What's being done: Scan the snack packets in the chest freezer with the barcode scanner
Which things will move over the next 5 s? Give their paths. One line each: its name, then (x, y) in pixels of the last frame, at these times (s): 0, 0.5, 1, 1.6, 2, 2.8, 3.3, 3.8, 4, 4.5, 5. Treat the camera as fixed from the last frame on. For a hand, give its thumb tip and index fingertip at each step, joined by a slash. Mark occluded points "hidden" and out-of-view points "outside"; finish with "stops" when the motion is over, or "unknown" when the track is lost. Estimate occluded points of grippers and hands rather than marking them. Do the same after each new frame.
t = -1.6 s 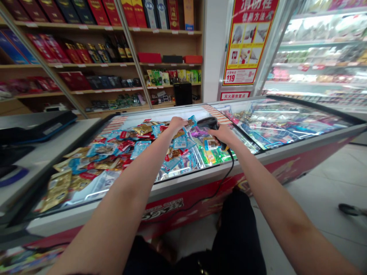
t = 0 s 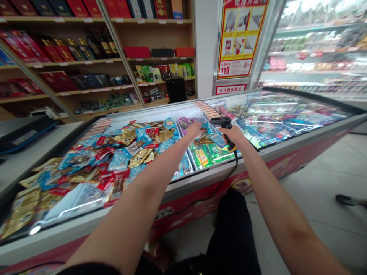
black barcode scanner: (225, 126) (217, 128) (215, 129) (210, 128) (193, 127) (207, 126) (228, 129) (225, 127) stops
blue snack packet: (210, 132) (199, 122) (197, 123) (190, 124) (158, 126) hidden hidden hidden hidden hidden hidden
gold snack packet: (202, 141) (202, 141) (202, 141) (202, 141) (202, 141) (202, 141) (203, 138) (202, 128) stops
left hand: (204, 132)/(203, 128) (196, 123)/(195, 121) (195, 123)/(195, 120) (188, 123)/(188, 120) (157, 124)/(158, 121) (160, 126)/(157, 121) (208, 143)/(204, 133) (200, 129)/(200, 126) stops
right hand: (218, 130)/(222, 131) (212, 135)/(219, 136) (211, 136)/(218, 141) (205, 136)/(211, 137) (189, 134)/(194, 133) (202, 132)/(207, 134) (223, 134)/(227, 135) (219, 133)/(224, 134) stops

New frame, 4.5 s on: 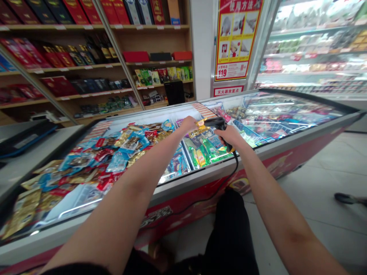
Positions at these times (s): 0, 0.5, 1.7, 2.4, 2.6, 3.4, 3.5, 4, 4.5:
black barcode scanner: (219, 126) (218, 125) (195, 124) (190, 126) (214, 126) (234, 131) (234, 130) (227, 126) (222, 123)
gold snack packet: (198, 128) (196, 128) (167, 130) (134, 140) (131, 138) stops
blue snack packet: hidden hidden hidden hidden hidden (217, 133) (215, 132) (206, 125) (203, 124)
left hand: (197, 130)/(197, 127) (195, 130)/(195, 126) (168, 128)/(168, 125) (141, 134)/(134, 129) (173, 127)/(170, 123) unknown
right hand: (215, 132)/(219, 136) (214, 132)/(219, 136) (190, 130)/(195, 130) (186, 132)/(190, 134) (208, 131)/(213, 132) (229, 136)/(233, 135) (228, 135)/(233, 135) (220, 131)/(226, 132) (216, 129)/(221, 132)

